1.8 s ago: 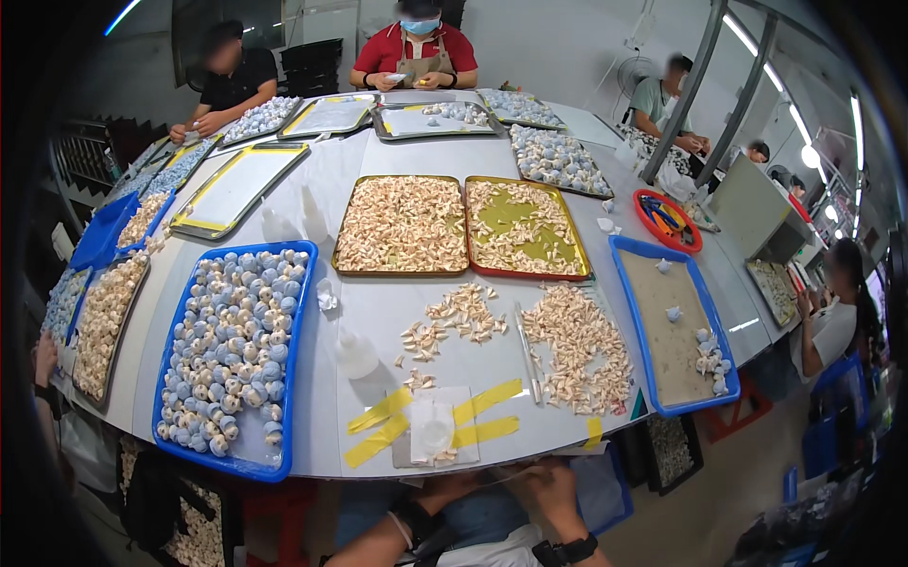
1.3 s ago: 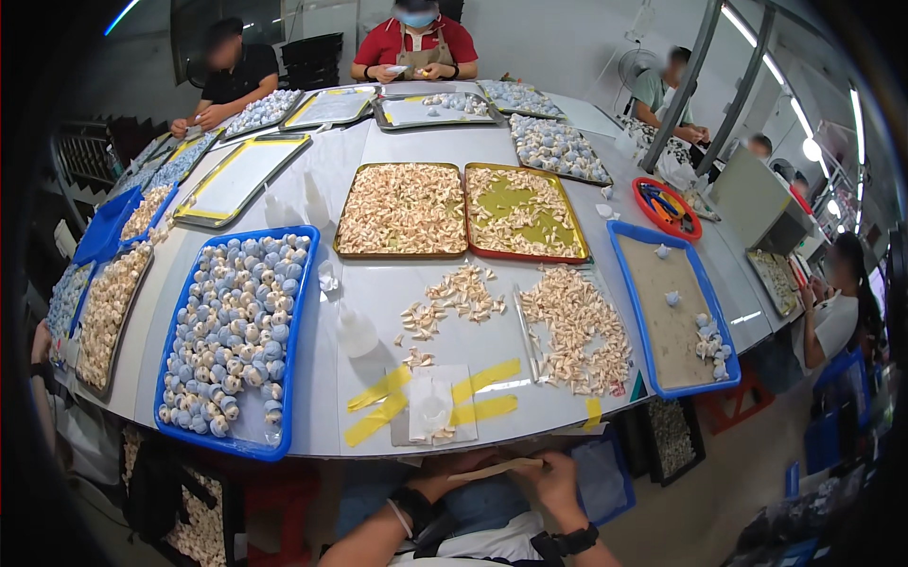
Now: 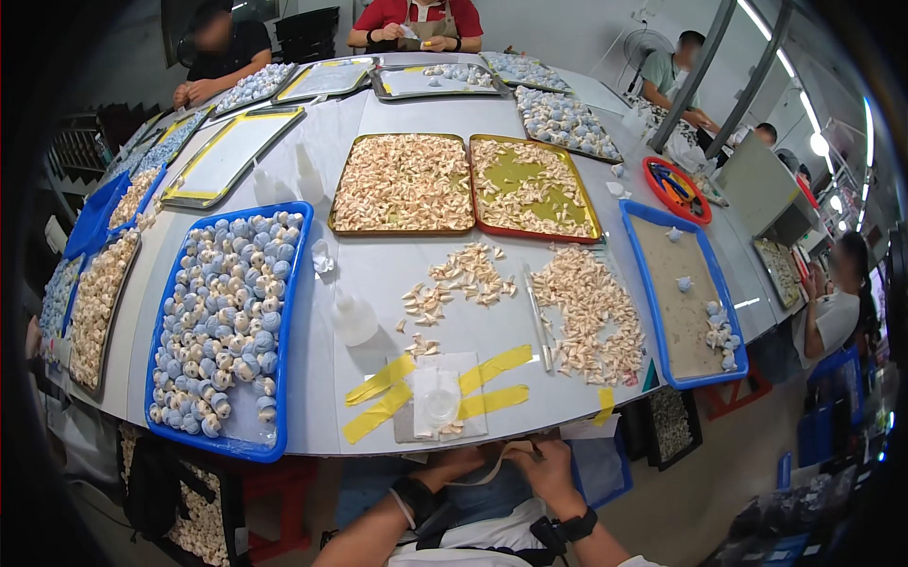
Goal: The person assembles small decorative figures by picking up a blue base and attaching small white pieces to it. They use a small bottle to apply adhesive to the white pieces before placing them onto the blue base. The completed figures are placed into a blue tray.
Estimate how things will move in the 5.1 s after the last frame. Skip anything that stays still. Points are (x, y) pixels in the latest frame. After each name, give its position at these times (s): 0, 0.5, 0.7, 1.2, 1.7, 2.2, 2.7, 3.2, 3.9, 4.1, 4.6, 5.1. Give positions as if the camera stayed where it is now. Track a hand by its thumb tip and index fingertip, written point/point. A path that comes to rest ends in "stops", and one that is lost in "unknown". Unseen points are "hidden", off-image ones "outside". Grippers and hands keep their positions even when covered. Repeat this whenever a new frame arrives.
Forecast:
brown paper pouch with white label: (508, 452) (517, 446) (524, 449) (521, 450) (516, 448) (512, 448) (525, 450) (532, 454) (529, 450) (528, 452) (541, 456) (518, 464)
left hand: (498, 447)/(493, 430) (497, 442)/(494, 422) (489, 441)/(482, 416) (496, 446)/(494, 429) (496, 443)/(493, 427) (497, 444)/(494, 425) (490, 443)/(483, 422) (489, 439)/(481, 412) (484, 437)/(475, 413) (484, 439)/(474, 415) (496, 443)/(488, 419) (490, 449)/(485, 423)
right hand: (509, 454)/(518, 448) (527, 443)/(533, 437) (536, 452)/(541, 446) (527, 453)/(534, 450) (513, 453)/(521, 449) (512, 451)/(517, 446) (527, 456)/(531, 451) (543, 459)/(547, 455) (530, 462)/(536, 450) (522, 463)/(529, 449) (554, 460)/(548, 449) (533, 471)/(530, 453)

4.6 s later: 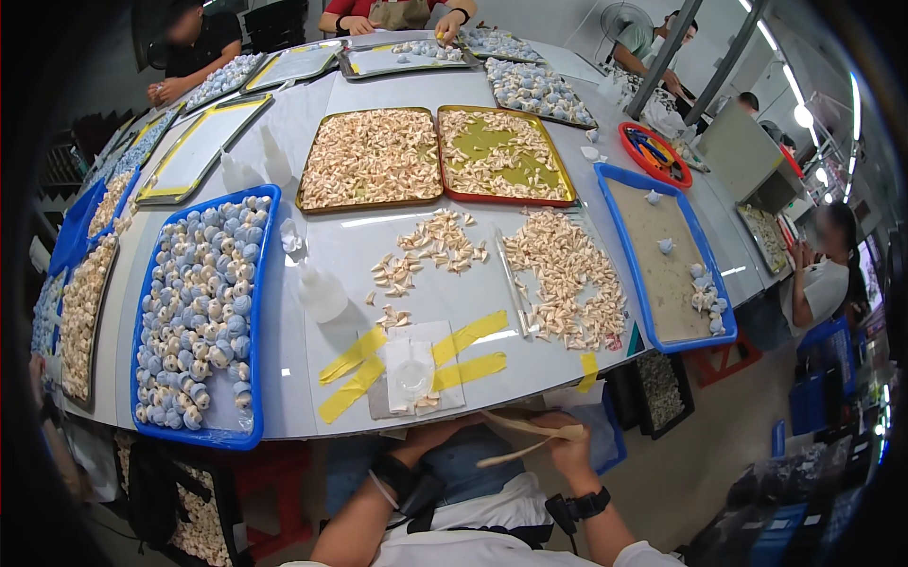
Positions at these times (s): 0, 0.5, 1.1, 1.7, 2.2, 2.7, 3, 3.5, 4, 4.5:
brown paper pouch with white label: (531, 428) (508, 437) (527, 435) (584, 429) (569, 440) (563, 440) (559, 435) (553, 430) (556, 426) (542, 426)
left hand: (483, 417)/(474, 392) (478, 423)/(472, 397) (483, 432)/(486, 415) (557, 486)/(567, 434) (542, 456)/(565, 414) (528, 446)/(525, 416) (525, 438)/(525, 420) (517, 427)/(514, 414) (532, 433)/(540, 403) (539, 445)/(540, 421)
right hand: (544, 432)/(537, 421) (523, 444)/(519, 425) (531, 432)/(552, 404) (587, 425)/(569, 411) (583, 431)/(559, 419) (570, 415)/(543, 408) (567, 423)/(539, 417) (565, 422)/(540, 419) (565, 417)/(542, 406) (553, 421)/(559, 406)

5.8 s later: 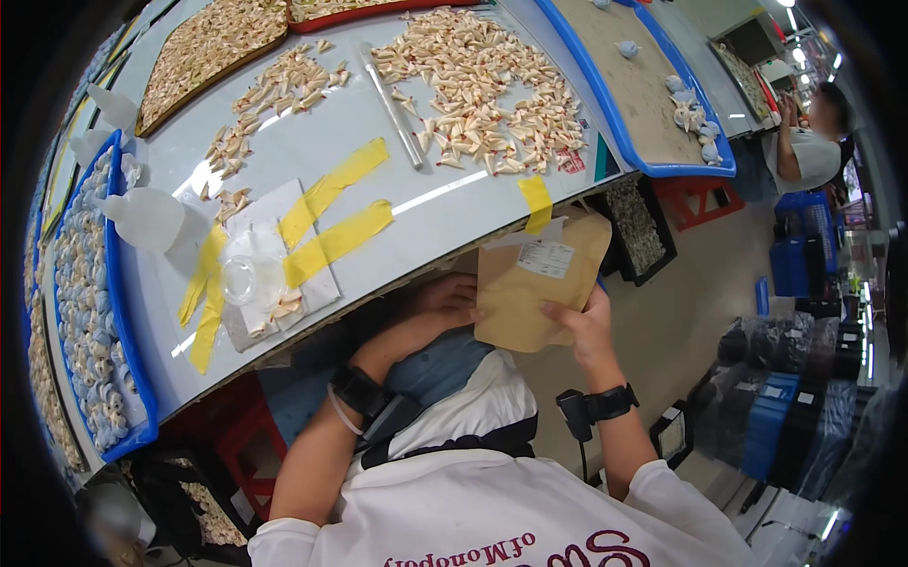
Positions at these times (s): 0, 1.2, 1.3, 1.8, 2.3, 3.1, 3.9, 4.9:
right hand: (546, 305)/(557, 272) (559, 318)/(568, 284) (559, 318)/(567, 283) (558, 317)/(564, 284) (563, 318)/(568, 284) (568, 304)/(569, 279) stops

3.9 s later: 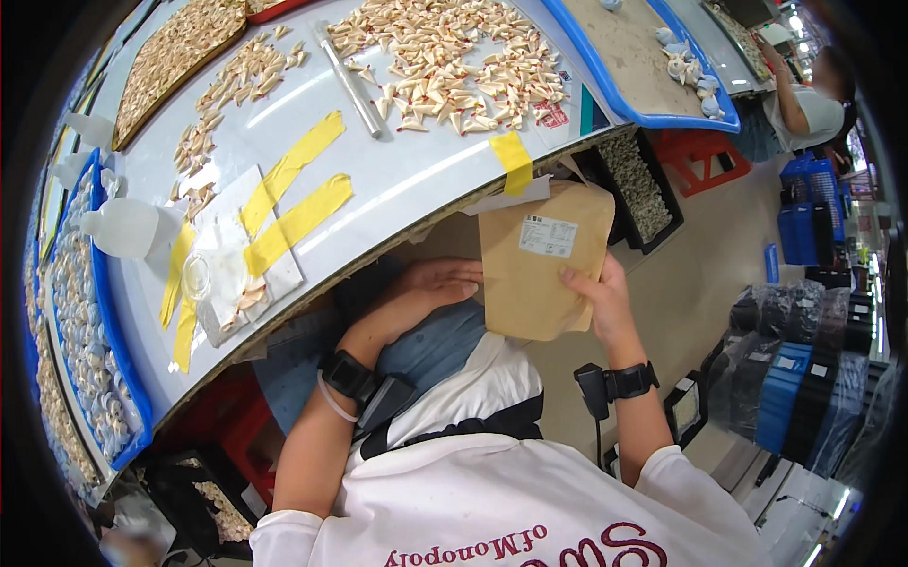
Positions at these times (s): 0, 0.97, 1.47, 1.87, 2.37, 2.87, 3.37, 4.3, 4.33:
brown paper pouch with white label: (543, 261) (540, 261) (551, 262) (572, 239) (561, 160) (571, 124) (563, 107) (548, 76) (548, 76)
left hand: (474, 293)/(488, 274) (474, 292)/(487, 275) (460, 281)/(469, 257) (426, 263)/(434, 208) (314, 226)/(365, 186) (304, 231)/(343, 205) (300, 228)/(343, 208) (317, 211)/(346, 184) (316, 208)/(347, 183)
right hand: (566, 272)/(565, 242) (565, 272)/(561, 247) (572, 271)/(571, 247) (592, 250)/(590, 238) (577, 176)/(577, 169) (534, 106)/(532, 99) (483, 126)/(474, 116) (484, 225)/(475, 222) (485, 217)/(476, 215)

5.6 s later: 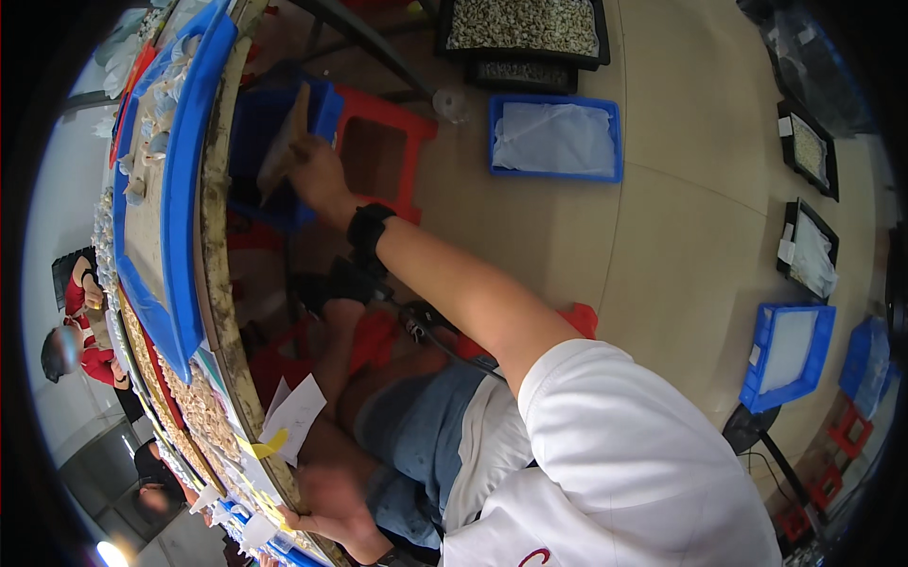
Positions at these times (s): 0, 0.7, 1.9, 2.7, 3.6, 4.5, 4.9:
brown paper pouch with white label: (284, 142) (299, 109) hidden hidden hidden hidden hidden
left hand: (276, 506)/(282, 466) (277, 506)/(285, 463) (285, 504)/(292, 460) (300, 504)/(312, 454) outside outside outside
right hand: (289, 163)/(288, 149) (337, 105)/(342, 87) (317, 151)/(343, 123) (422, 264)/(425, 268) (201, 379)/(192, 375) (169, 365)/(166, 357) (163, 372)/(161, 364)

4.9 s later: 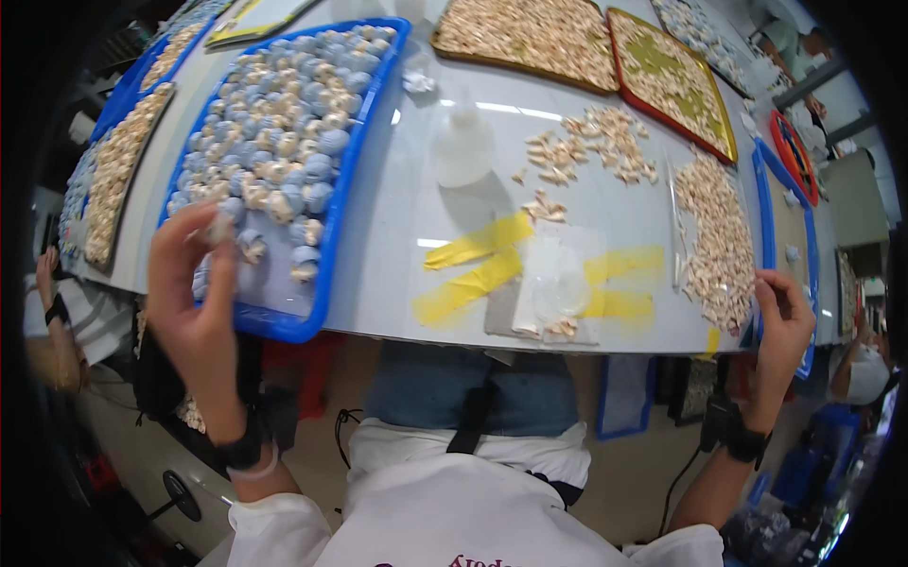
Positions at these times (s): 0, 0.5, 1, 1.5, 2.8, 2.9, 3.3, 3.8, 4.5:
blue and cream figurine: (217, 227) (476, 344) (458, 364) (480, 348) (543, 412) (548, 415) (441, 337) (405, 310) (421, 344)
small cream piece with red tip: hidden (656, 287) (598, 290) (578, 313) (559, 422) (563, 422) (448, 357) (411, 329) hidden
left hand: (220, 251)/(205, 221) (480, 386)/(473, 340) (482, 387)/(469, 356) (487, 385)/(482, 343) (542, 441)/(543, 388) (540, 431)/(552, 386) (474, 392)/(421, 311) (433, 368)/(392, 277) (449, 394)/(415, 304)
right hand: (763, 282)/(763, 275) (669, 291)/(680, 275) (614, 295)/(623, 271) (603, 316)/(604, 286) (544, 428)/(581, 411) (545, 420)/(581, 412) (687, 253)/(698, 225) (617, 165)/(617, 151) (709, 228)/(714, 214)

